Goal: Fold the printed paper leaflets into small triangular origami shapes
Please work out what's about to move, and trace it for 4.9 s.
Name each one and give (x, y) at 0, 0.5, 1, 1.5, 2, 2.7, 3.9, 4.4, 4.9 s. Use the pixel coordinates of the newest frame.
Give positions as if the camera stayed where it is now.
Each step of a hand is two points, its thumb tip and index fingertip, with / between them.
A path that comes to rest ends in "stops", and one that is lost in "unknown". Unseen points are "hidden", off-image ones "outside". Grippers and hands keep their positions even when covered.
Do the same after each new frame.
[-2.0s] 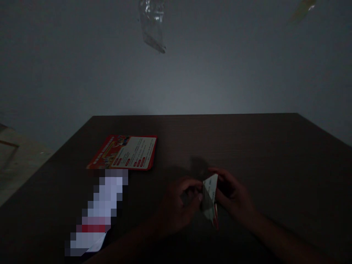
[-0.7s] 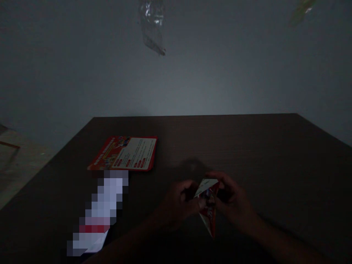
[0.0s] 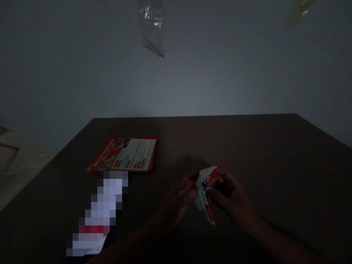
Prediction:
small folded paper triangle: (206, 191) (206, 194) (207, 194) (209, 196) (209, 196) (205, 190) (193, 176) (180, 155) (168, 151)
left hand: (197, 193)/(209, 192) (199, 192)/(210, 192) (205, 196)/(213, 200) (205, 198)/(212, 200) (205, 196)/(210, 204) (203, 187)/(200, 182) (191, 177)/(193, 174) (183, 188)/(175, 199) (180, 191)/(174, 201)
right hand: (211, 188)/(213, 181) (209, 199)/(206, 186) (210, 198)/(204, 189) (209, 199)/(202, 192) (209, 198)/(200, 194) unknown

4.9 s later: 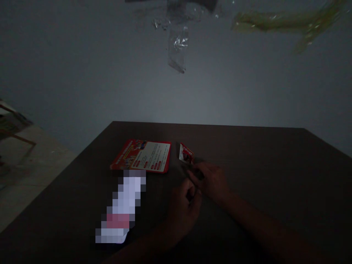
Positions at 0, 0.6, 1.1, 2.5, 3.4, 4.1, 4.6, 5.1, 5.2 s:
printed paper leaflet: (143, 155) (143, 155) (143, 155) (161, 139) (208, 191) (220, 210) (225, 206) (228, 207) (227, 202)
left hand: (198, 191)/(193, 199) (198, 197)/(195, 204) (205, 206)/(205, 210) (203, 206)/(199, 200) (197, 186)/(194, 183) (205, 189)/(204, 187) (206, 206)/(208, 192) (216, 215)/(217, 199) (217, 218)/(219, 203)
right hand: (190, 172)/(193, 170) (192, 169)/(191, 166) (167, 171)/(167, 167) (198, 141)/(199, 140) (249, 179)/(243, 175) (247, 209)/(241, 199) (247, 206)/(245, 196) (237, 205)/(232, 199) (238, 207)/(230, 201)

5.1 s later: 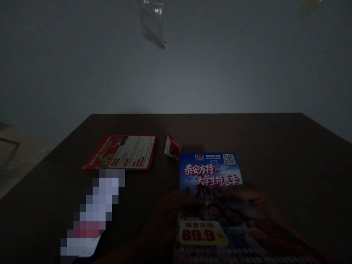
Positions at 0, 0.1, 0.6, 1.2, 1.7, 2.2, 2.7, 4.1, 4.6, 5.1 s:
printed paper leaflet: (217, 208) (216, 202) (209, 183) (208, 182) (210, 183) (211, 183) (199, 217) (207, 209) stops
left hand: (198, 226)/(202, 203) (200, 229)/(204, 207) (191, 200)/(203, 193) (192, 195)/(198, 194) (189, 197)/(197, 195) (178, 195)/(187, 201) (182, 190)/(181, 191) (200, 191)/(200, 200) stops
right hand: (226, 208)/(220, 201) (227, 211)/(218, 203) (227, 200)/(213, 198) (223, 197)/(212, 193) (224, 198)/(213, 195) (226, 198)/(219, 203) (221, 218)/(217, 235) (225, 217)/(245, 232) (225, 217)/(249, 223) (226, 215)/(250, 221)

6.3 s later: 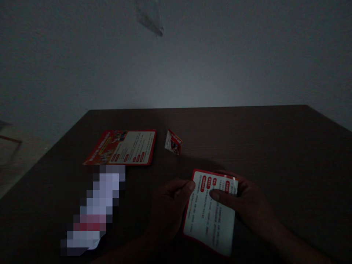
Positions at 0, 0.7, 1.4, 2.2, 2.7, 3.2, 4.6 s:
printed paper leaflet: (211, 211) (212, 211) (212, 210) (212, 210) (212, 210) (213, 209) (208, 195)
left hand: (193, 184)/(197, 190) (194, 181)/(197, 188) (194, 180)/(196, 187) (195, 183)/(198, 187) (197, 189)/(198, 190) (197, 193)/(198, 196) (189, 181)/(191, 186)
right hand: (211, 193)/(210, 180) (211, 190)/(210, 178) (211, 190)/(210, 177) (211, 190)/(210, 179) (212, 192)/(211, 180) (213, 189)/(212, 177) (224, 187)/(220, 173)

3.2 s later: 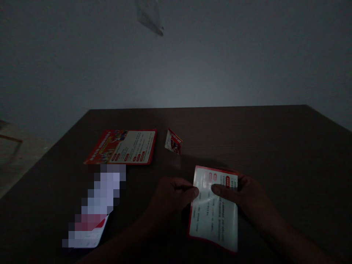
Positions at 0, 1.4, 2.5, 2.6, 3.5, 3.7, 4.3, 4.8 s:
printed paper leaflet: (214, 207) (209, 193) (205, 205) (208, 201) (207, 182) (208, 182) (206, 182) (206, 179)
left hand: (198, 190)/(198, 194) (189, 179)/(192, 184) (196, 181)/(195, 190) (201, 179)/(200, 184) (211, 166)/(210, 167) (210, 164)/(207, 166) (209, 201)/(207, 199) (207, 221)/(208, 206)
right hand: (213, 187)/(212, 176) (224, 185)/(221, 171) (221, 193)/(221, 163) (226, 193)/(222, 166) (219, 219)/(211, 210) (217, 217)/(209, 208) (217, 216)/(210, 208) (213, 212)/(209, 209)

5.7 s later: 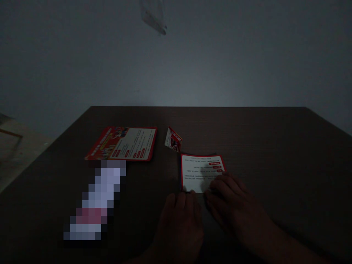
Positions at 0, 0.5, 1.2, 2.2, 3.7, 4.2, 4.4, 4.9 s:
printed paper leaflet: (203, 173) (203, 174) (205, 173) (204, 173) (201, 175) (202, 175) (207, 183) (207, 189)
left hand: (196, 212)/(196, 197) (186, 205)/(181, 207) (208, 218)/(205, 200) (205, 219)/(204, 202) (204, 218)/(202, 201) (204, 215)/(202, 196) (204, 213)/(200, 201) (214, 232)/(201, 193)
right hand: (210, 200)/(207, 202) (210, 202)/(206, 201) (208, 205)/(202, 201) (212, 204)/(210, 202) (227, 201)/(228, 206) (233, 190)/(227, 184) (234, 183)/(227, 167) (238, 187)/(225, 178)

